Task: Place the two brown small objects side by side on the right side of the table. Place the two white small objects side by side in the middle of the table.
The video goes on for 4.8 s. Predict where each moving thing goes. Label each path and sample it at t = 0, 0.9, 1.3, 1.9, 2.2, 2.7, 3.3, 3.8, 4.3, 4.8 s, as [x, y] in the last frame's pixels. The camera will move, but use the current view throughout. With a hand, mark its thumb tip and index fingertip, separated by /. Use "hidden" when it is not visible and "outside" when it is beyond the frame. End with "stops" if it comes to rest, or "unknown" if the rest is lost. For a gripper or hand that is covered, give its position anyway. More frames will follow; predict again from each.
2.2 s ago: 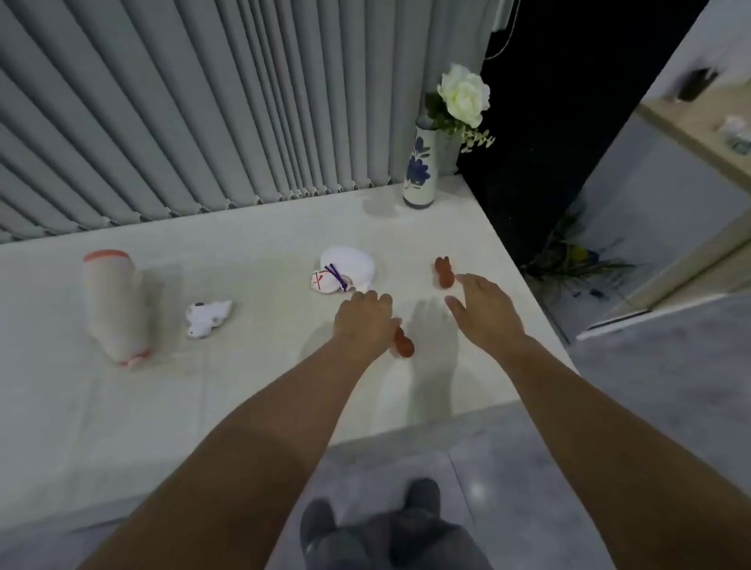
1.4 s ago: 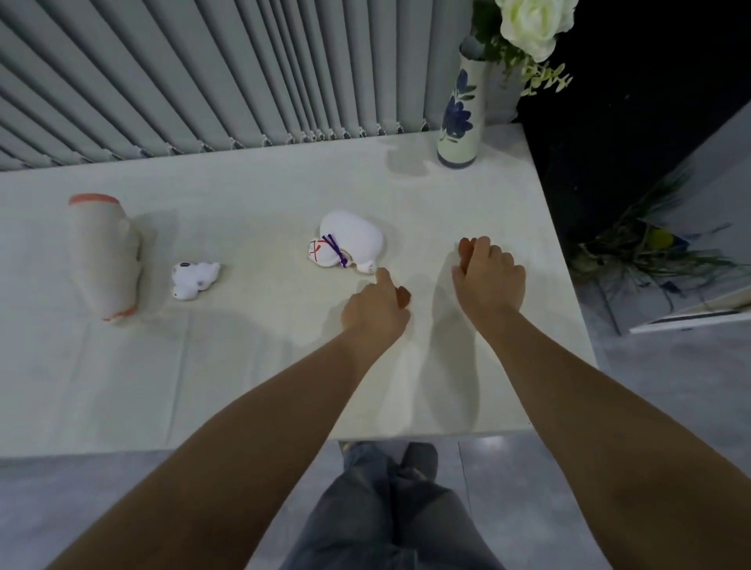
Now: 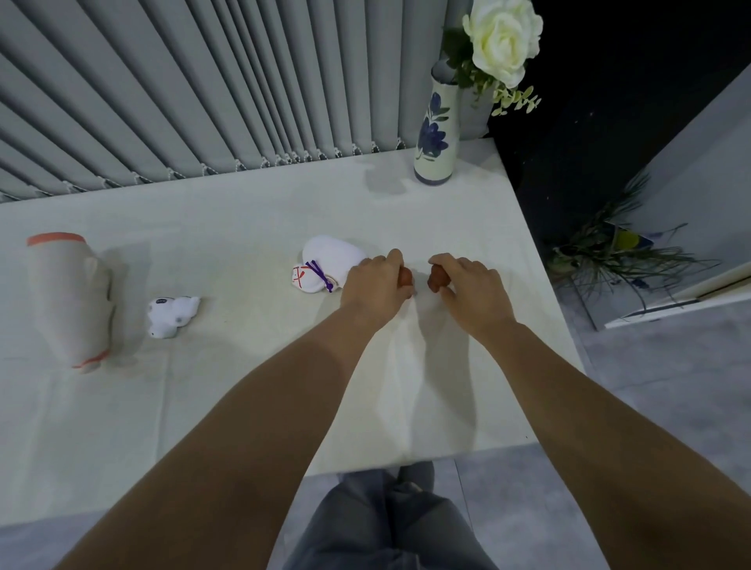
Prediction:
small brown figurine: [405, 277] [404, 279] [413, 265] stops
small white spotted figurine: [173, 315] [173, 315] [173, 315] [173, 315] [173, 315] [173, 315] [189, 305] [241, 290] [260, 281] [262, 283]
white lucky cat figurine with purple ribbon: [327, 264] [327, 264] [327, 264] [327, 264] [327, 264] [327, 264] [321, 251] [316, 252] [323, 260] [323, 266]
left hand: [410, 285]/[395, 268] [401, 288]/[403, 270] [412, 274]/[411, 258] [414, 273]/[410, 241] [400, 269]/[395, 241] [232, 306]/[221, 285] [172, 329]/[172, 300] [235, 297]/[234, 279] [254, 281]/[252, 268] [244, 287]/[246, 272]
right hand: [454, 287]/[435, 265] [445, 288]/[439, 266] [444, 275]/[439, 255] [438, 272]/[444, 244] [436, 257]/[447, 231] [327, 291]/[321, 268] [346, 276]/[322, 237] [319, 271]/[319, 244] [323, 276]/[325, 256] [330, 280]/[328, 256]

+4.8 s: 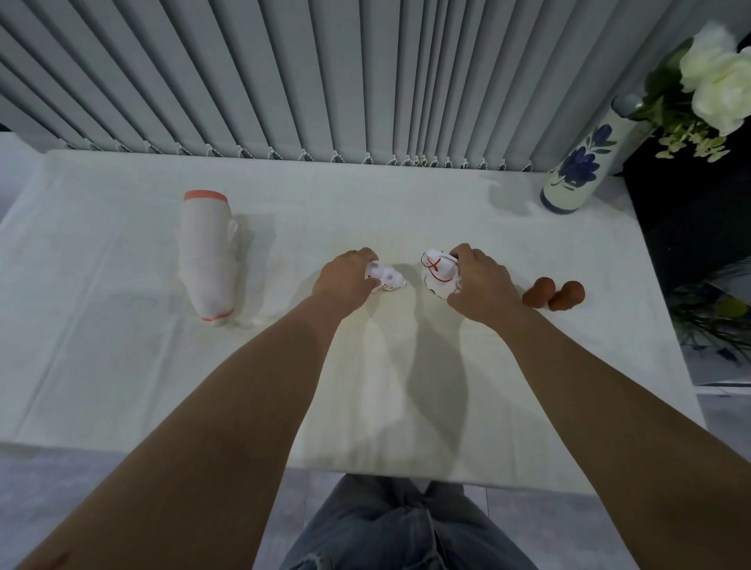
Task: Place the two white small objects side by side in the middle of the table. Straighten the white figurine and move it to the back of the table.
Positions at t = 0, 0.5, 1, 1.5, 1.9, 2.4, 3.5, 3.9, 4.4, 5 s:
small white spotted figurine: [385, 276] [421, 277] [418, 279] [415, 283] stops
white lucky cat figurine with purple ribbon: [441, 271] [464, 282] [465, 281] [466, 280] [465, 275] [484, 283] stops
tall white doll figurine with orange base: [208, 256] [208, 256] [208, 256] [208, 256] [208, 256] [208, 256] [209, 242] [218, 241] [237, 233] [248, 235]
left hand: [373, 277]/[373, 262] [407, 278]/[410, 263] [405, 281]/[409, 265] [398, 282]/[405, 259] [400, 286]/[394, 253] [243, 274]/[244, 246] [201, 280]/[196, 218] [218, 270]/[202, 217] [239, 255]/[233, 226] [231, 254]/[228, 228]
right hand: [454, 288]/[455, 264] [474, 294]/[477, 272] [490, 287]/[485, 264] [494, 291]/[484, 266] [457, 280]/[465, 249] [312, 285]/[324, 254] [210, 288]/[243, 253] [191, 251]/[228, 225] [197, 206]/[239, 202] [251, 281]/[275, 231]

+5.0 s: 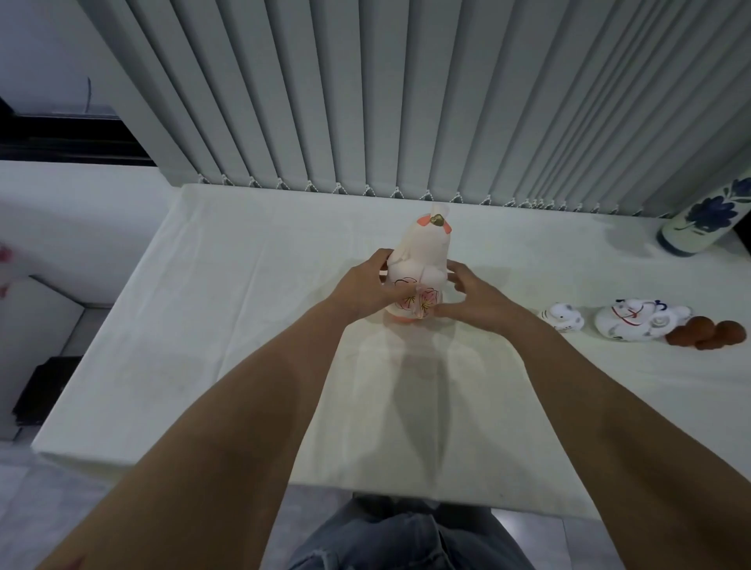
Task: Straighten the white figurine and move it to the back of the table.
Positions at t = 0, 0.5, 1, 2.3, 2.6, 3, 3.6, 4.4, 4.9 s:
tall white doll figurine with orange base: [419, 268] [433, 266] [507, 269] [547, 231] [626, 208] [650, 204] [655, 180] [650, 176] [650, 176]
left hand: [421, 285]/[402, 261] [433, 290]/[416, 256] [500, 294]/[489, 257] [548, 261]/[527, 234] [629, 237]/[604, 215] [651, 230]/[630, 208] [658, 204]/[632, 184] [662, 223]/[633, 214] [710, 334]/[695, 310]
right hand: [428, 311]/[439, 265] [425, 309]/[443, 275] [494, 311]/[513, 283] [535, 275]/[555, 256] [610, 250]/[628, 230] [638, 242]/[652, 225] [642, 216]/[657, 212] [680, 239]/[691, 227] [732, 331]/[730, 305]

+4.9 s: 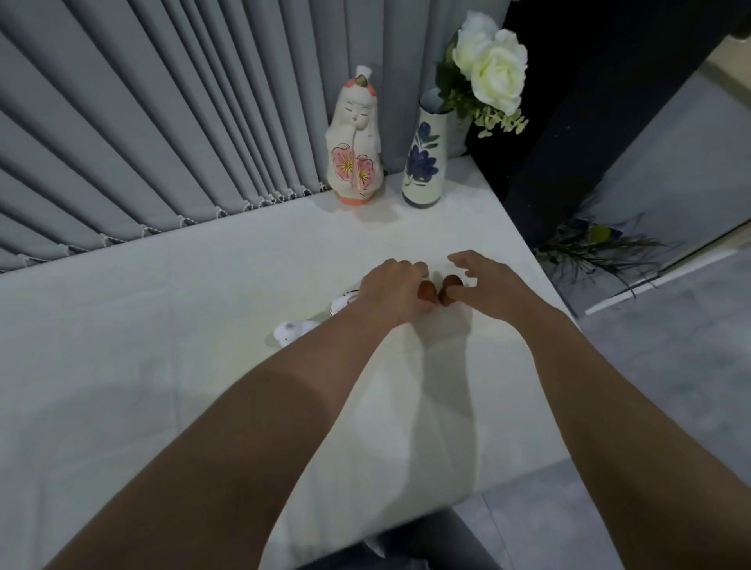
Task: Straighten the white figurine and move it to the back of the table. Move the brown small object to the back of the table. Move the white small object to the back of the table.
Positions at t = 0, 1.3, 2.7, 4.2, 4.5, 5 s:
small brown figurine: [427, 291] [409, 223] stops
small brown figurine: [449, 289] [431, 221] stops
small white spotted figurine: [293, 333] hidden hidden [299, 299] [298, 254] [300, 222]
white lucky cat figurine with purple ribbon: [345, 302] [345, 302] [345, 302] [362, 293] [352, 242] [345, 223]
left hand: [429, 299]/[421, 275] [411, 230]/[405, 217] [367, 240]/[359, 233] [292, 305]/[287, 289] [291, 257]/[287, 243] [298, 226]/[294, 212]
right hand: [449, 288]/[450, 258] [434, 226]/[432, 215] [405, 254]/[408, 234] [370, 314]/[373, 284] [355, 257]/[365, 237] [341, 232]/[348, 207]

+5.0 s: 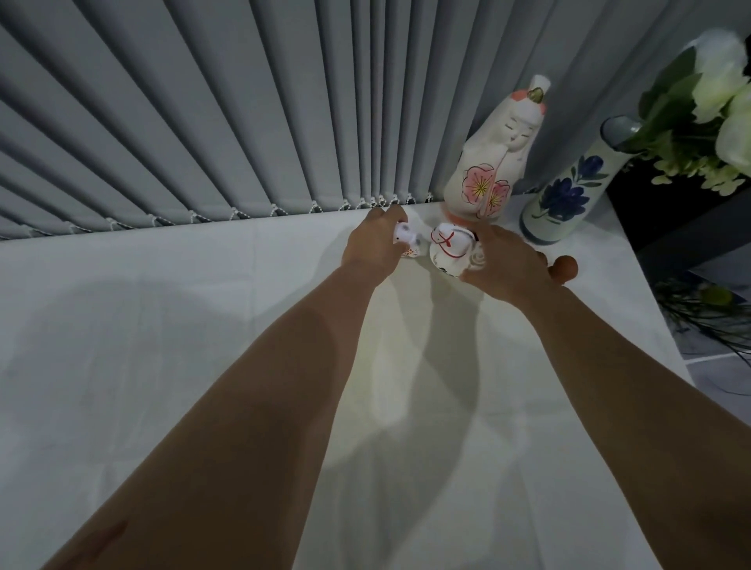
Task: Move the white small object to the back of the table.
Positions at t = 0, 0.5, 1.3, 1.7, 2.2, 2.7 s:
left hand: [403, 244]/[401, 226] [404, 243]/[406, 223] [398, 229]/[407, 209] [401, 227]/[407, 210] [402, 228]/[409, 208] [399, 227]/[399, 197]
right hand: [452, 260]/[464, 232] [472, 268]/[470, 225] [467, 266]/[472, 230] [471, 261]/[474, 224] [472, 262]/[474, 221] [476, 259]/[489, 227]

